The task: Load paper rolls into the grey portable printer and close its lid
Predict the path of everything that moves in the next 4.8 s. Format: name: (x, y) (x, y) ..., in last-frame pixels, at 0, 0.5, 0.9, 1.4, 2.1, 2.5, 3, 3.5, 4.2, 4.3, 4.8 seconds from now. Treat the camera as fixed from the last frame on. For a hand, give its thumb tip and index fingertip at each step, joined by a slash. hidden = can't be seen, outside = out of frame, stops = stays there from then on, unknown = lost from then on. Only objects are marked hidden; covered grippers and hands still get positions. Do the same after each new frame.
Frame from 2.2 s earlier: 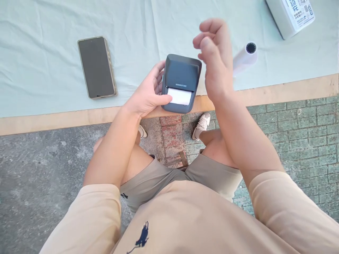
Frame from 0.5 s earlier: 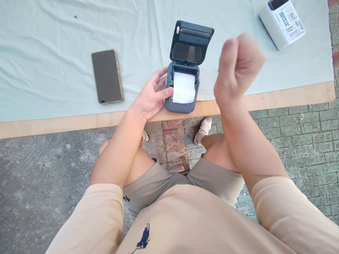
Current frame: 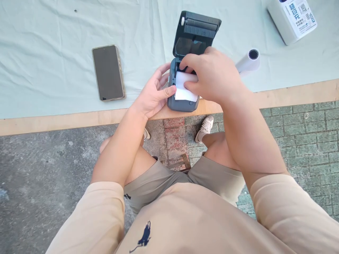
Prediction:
grey portable printer: (185, 73) (186, 74) (187, 74) (187, 74) (188, 73) (187, 72) (186, 75) (185, 73) (187, 74) (188, 80) (183, 89)
white paper roll with small core: (185, 81) (228, 66) (221, 63) (212, 66) stops
white paper roll with wide black core: (248, 62) (248, 62) (248, 62) (248, 62) (258, 47) (262, 39) (189, 71) (184, 77) (187, 83) stops
left hand: (178, 88)/(176, 65) (178, 86)/(175, 67) (178, 85)/(176, 66) (179, 85)/(177, 66) (180, 87)/(176, 65) (179, 88)/(176, 65) (181, 87)/(176, 66) (181, 86)/(178, 66) (183, 95)/(176, 66) (184, 96)/(176, 66) (182, 99)/(177, 67)
right hand: (188, 84)/(182, 75) (227, 56)/(211, 54) (205, 68)/(215, 53) (203, 75)/(215, 54) unknown

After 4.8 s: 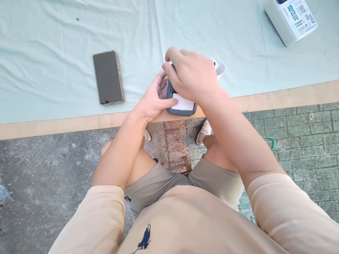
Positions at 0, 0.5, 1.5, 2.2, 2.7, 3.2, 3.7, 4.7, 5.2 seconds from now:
grey portable printer: (181, 92) (181, 90) (185, 78) (179, 79) (183, 75) (184, 75) (183, 74) (182, 74) (184, 78)
white paper roll with small core: (217, 66) (217, 66) (217, 66) (217, 66) (217, 66) (217, 66) (228, 43) (180, 83) (184, 88)
white paper roll with wide black core: (184, 86) (184, 86) (184, 86) (187, 67) (253, 52) (244, 67) stops
left hand: (180, 102)/(175, 70) (175, 85)/(175, 70) (177, 93)/(177, 77) (175, 89)/(175, 76) (176, 88)/(176, 77) (176, 87)/(177, 76) (178, 89)/(178, 75) (175, 80)/(177, 79) (181, 98)/(177, 76)
right hand: (165, 61)/(164, 65) (170, 62)/(170, 67) (213, 38)/(223, 41) (201, 74)/(189, 58) (241, 57)/(252, 48) (225, 70)/(239, 50) (228, 52)/(240, 25) (177, 84)/(178, 92) (224, 42)/(233, 10)

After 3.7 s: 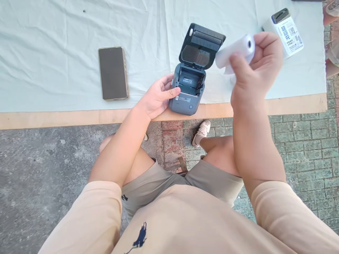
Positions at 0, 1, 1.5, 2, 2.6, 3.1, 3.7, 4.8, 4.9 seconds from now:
grey portable printer: (190, 77) (189, 77) (191, 81) (189, 90) (191, 92) (193, 80) stops
white paper roll with small core: (235, 53) (187, 85) (189, 90) (189, 90) (189, 90) (189, 90) (190, 87) (222, 79) (225, 78)
left hand: (185, 90)/(184, 78) (183, 82)/(183, 81) (186, 99)/(182, 79) (186, 92)/(187, 79) (178, 81)/(178, 78) (184, 88)/(182, 77) stops
right hand: (232, 61)/(244, 38) (184, 86)/(183, 94) (231, 52)/(240, 26) (184, 91)/(191, 63) (191, 113)/(196, 63) (251, 41)/(239, 76) (192, 89)/(189, 82) (216, 83)/(230, 69) (233, 77)/(249, 66)

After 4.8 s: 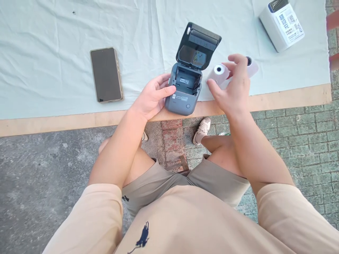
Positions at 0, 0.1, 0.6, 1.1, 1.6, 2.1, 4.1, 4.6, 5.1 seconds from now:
grey portable printer: (187, 78) (188, 77) (188, 77) (189, 77) (186, 79) (185, 78) (184, 89) (184, 87) (185, 86)
white paper roll with wide black core: (251, 66) (251, 66) (248, 63) (263, 38) (192, 75) (189, 78) hidden hidden hidden
left hand: (179, 88)/(179, 78) (178, 88)/(179, 77) (178, 87)/(179, 77) (181, 89)/(181, 77) (179, 88)/(180, 77) (179, 88)/(179, 76) (180, 101)/(177, 76) (173, 78)/(175, 75) (171, 81)/(175, 73)
right hand: (212, 79)/(226, 64) (228, 72)/(245, 60) (238, 67)/(265, 53) (248, 54)/(259, 21) (196, 81)/(190, 75) (195, 80)/(186, 79) (182, 94)/(190, 63) (186, 89)/(189, 62) (180, 104)/(190, 48)

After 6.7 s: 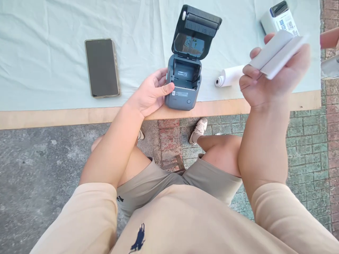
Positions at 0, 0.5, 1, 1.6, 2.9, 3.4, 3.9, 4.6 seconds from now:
grey portable printer: (186, 69) (190, 69) (187, 69) (186, 71) (186, 57) stops
white paper roll with small core: (229, 77) (229, 77) (229, 77) (227, 75) (205, 79) (189, 91) (191, 76) (188, 79)
white paper roll with wide black core: (275, 54) (257, 70) hidden hidden (261, 77) stops
left hand: (178, 83)/(178, 74) (182, 86)/(180, 72) (180, 85)/(178, 71) (185, 80)/(186, 75) (196, 105)/(200, 88) (190, 90)/(195, 82) (177, 85)/(185, 56) (195, 93)/(183, 65)
right hand: (281, 47)/(254, 42) (248, 80)/(266, 59) (213, 86)/(230, 64) (220, 84)/(231, 61) (217, 67)/(206, 74) (190, 101)/(197, 81) (204, 80)/(201, 78) (183, 92)/(193, 82)

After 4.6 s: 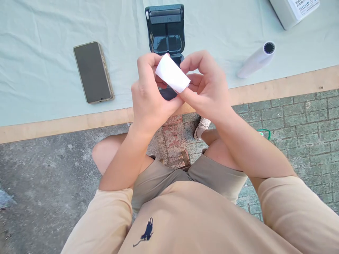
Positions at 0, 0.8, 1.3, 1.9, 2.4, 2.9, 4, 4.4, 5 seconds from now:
grey portable printer: (167, 48) (167, 48) (169, 66) (164, 62) (173, 67) (179, 67) (180, 67) (178, 82) (179, 81)
white paper roll with small core: (173, 73) (174, 72) (192, 59) (193, 51) (180, 66) (179, 74) (180, 84) hidden hidden
left hand: (185, 88)/(167, 58) (185, 80)/(169, 41) (156, 68)/(150, 86) (150, 56)/(153, 62) (158, 59)/(165, 58) (164, 63)/(168, 57) (175, 98)/(165, 56) (176, 100)/(165, 57) (162, 71)/(164, 56)
right hand: (169, 89)/(180, 76) (170, 88)/(179, 79) (189, 65)/(199, 61) (187, 66)/(200, 59) (187, 81)/(190, 71) (192, 79)/(189, 78) (219, 15)/outside (194, 46)/(193, 32) (179, 82)/(181, 52)

